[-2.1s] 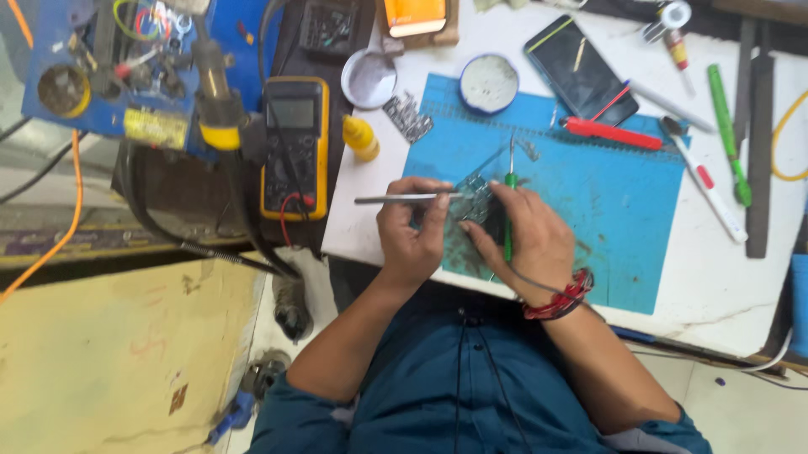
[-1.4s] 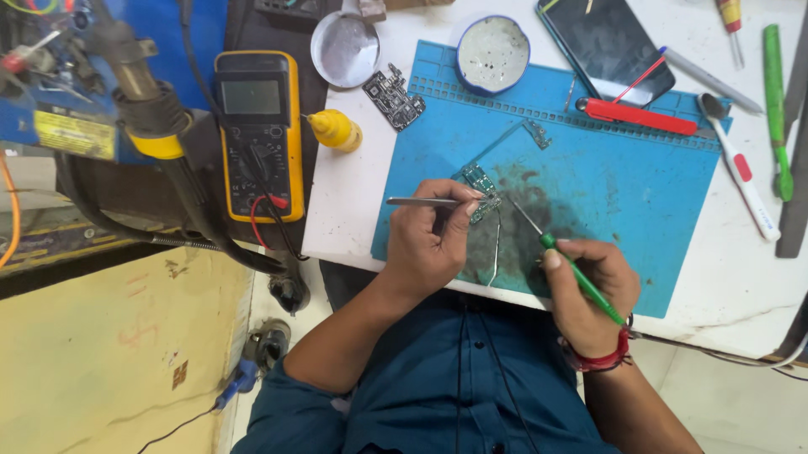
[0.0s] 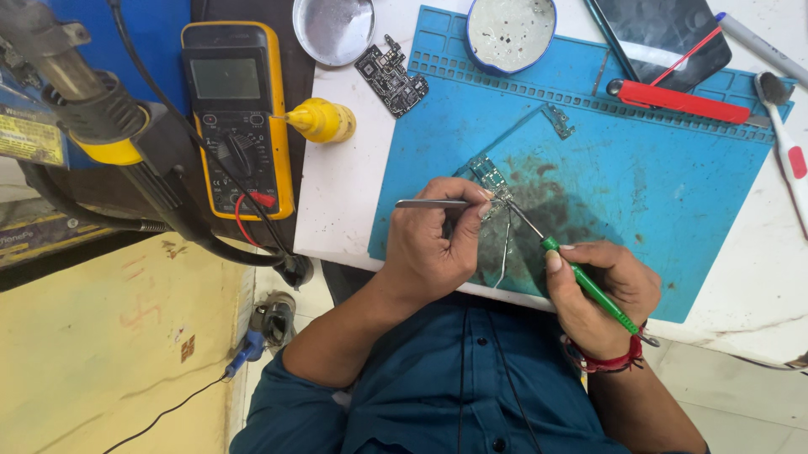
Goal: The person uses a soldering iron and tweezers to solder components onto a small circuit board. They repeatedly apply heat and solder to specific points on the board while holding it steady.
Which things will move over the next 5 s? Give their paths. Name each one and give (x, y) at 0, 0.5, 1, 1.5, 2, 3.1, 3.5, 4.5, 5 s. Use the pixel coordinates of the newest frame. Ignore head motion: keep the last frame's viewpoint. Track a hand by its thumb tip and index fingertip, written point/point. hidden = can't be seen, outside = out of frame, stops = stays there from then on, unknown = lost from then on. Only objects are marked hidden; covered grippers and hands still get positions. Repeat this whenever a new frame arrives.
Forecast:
green soldering iron: (574, 269) (574, 270) (567, 272) (567, 272) (567, 273) (571, 274) (581, 268) (513, 201) (530, 191)
metal tweezers: (446, 204) (445, 205) (446, 205) (446, 205) (447, 206) (448, 206) (448, 207) (369, 214) (376, 210)
teal circuit board with long arm: (490, 180) (489, 182) (489, 181) (489, 181) (489, 181) (491, 181) (490, 181) (469, 194) (494, 190)
left hand: (482, 201)/(475, 192) (484, 203)/(476, 194) (483, 203)/(475, 194) (484, 203)/(476, 194) (484, 202)/(477, 194) (485, 203)/(477, 195) (482, 205)/(475, 196) (397, 212)/(380, 197) (404, 209)/(389, 195)
right hand: (556, 255)/(568, 250) (556, 256)/(568, 253) (549, 256)/(562, 256) (549, 257)/(563, 255) (549, 257)/(561, 255) (552, 258)/(562, 255) (569, 258)/(574, 244) (468, 230)/(487, 167) (473, 212)/(516, 151)

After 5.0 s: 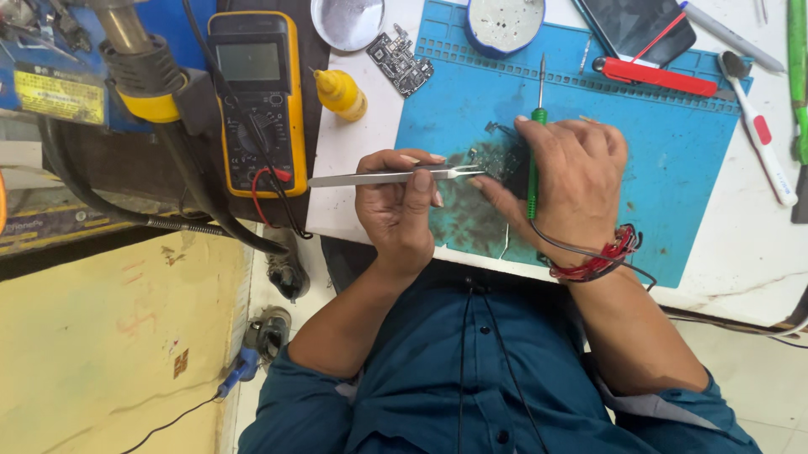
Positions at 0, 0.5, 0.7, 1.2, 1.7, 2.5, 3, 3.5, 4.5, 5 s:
green soldering iron: (535, 158) (597, 226) (584, 246) (581, 245) stops
metal tweezers: (396, 177) (434, 174) (448, 172) (455, 174) stops
left hand: (422, 175)/(409, 163) (474, 173)/(467, 164) (487, 173)/(477, 168) stops
right hand: (483, 181)/(522, 121) (585, 216)/(587, 201) (566, 231)/(578, 227) (563, 232)/(575, 229) (562, 232)/(573, 229) stops

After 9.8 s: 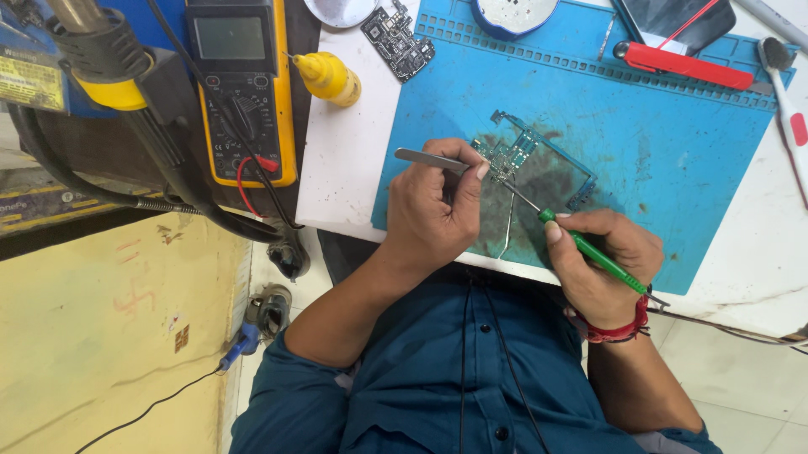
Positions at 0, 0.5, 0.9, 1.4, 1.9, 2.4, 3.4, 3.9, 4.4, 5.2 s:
green soldering iron: (574, 238) (585, 237) (558, 204) (520, 171) (558, 236) (561, 262) (556, 259) stops
teal circuit board with long arm: (511, 155) (512, 156) (511, 156) (496, 152) stops
right hand: (555, 223)/(562, 218) (568, 220)/(575, 214) (523, 218)/(548, 177) (502, 184)/(505, 135) (540, 228)/(552, 207) (541, 242)/(556, 240) (534, 243)/(548, 238) stops

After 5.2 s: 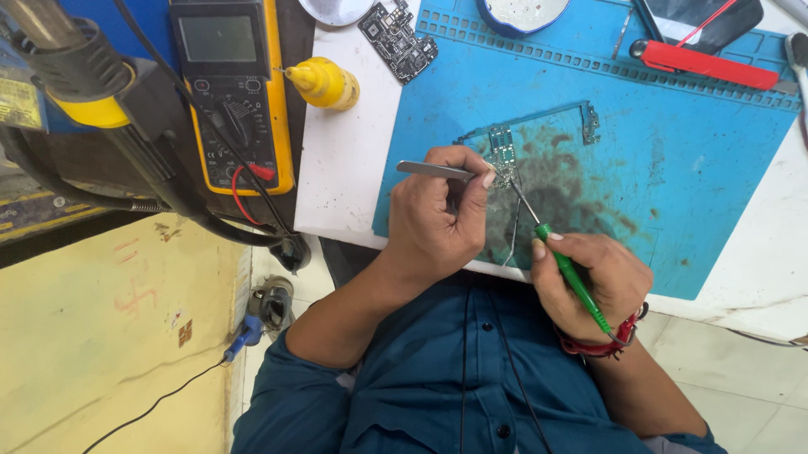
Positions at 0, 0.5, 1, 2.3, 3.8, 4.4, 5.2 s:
green soldering iron: (562, 261) (575, 256) (573, 259) (569, 257) (569, 252) (570, 232) (560, 200)
metal tweezers: (447, 173) (445, 172) (445, 173) (447, 174) (447, 173) (430, 168) (421, 214)
teal circuit board with long arm: (501, 151) (502, 151) (502, 151) (502, 152) (502, 153) (499, 153) (496, 184)
left hand: (486, 172)/(479, 165) (488, 170)/(479, 162) (487, 169)/(478, 162) (487, 171)/(478, 163) (488, 170)/(479, 162) (478, 166)/(463, 152) (440, 213)/(433, 200)
right hand: (541, 244)/(554, 238) (555, 239)/(572, 232) (551, 237)/(566, 234) (548, 239)/(559, 234) (547, 231)/(560, 228) (550, 216)/(550, 198) (540, 203)/(540, 165)

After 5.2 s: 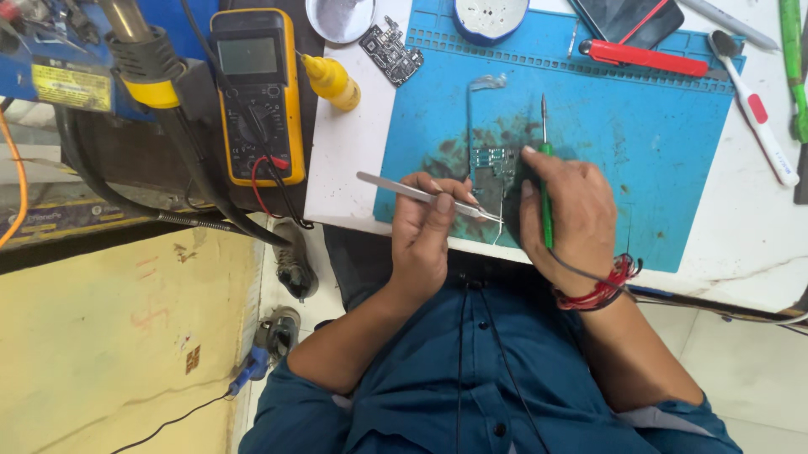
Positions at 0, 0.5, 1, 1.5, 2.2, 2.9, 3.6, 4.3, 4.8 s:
green soldering iron: (547, 180) (543, 164) (625, 125) (726, 75) (604, 187) stops
metal tweezers: (429, 199) (428, 194) (434, 163) (441, 167) (454, 168) stops
teal circuit board with long arm: (492, 170) (500, 162) (509, 162) stops
left hand: (446, 198)/(439, 187) (446, 195)/(439, 181) (471, 159)/(464, 146) (479, 162)/(473, 152) (490, 162)/(485, 152) stops
right hand: (531, 187)/(528, 150) (512, 189)/(523, 135) (749, 107)/(737, 80) (662, 99)/(665, 90) (586, 172)/(589, 171) stops

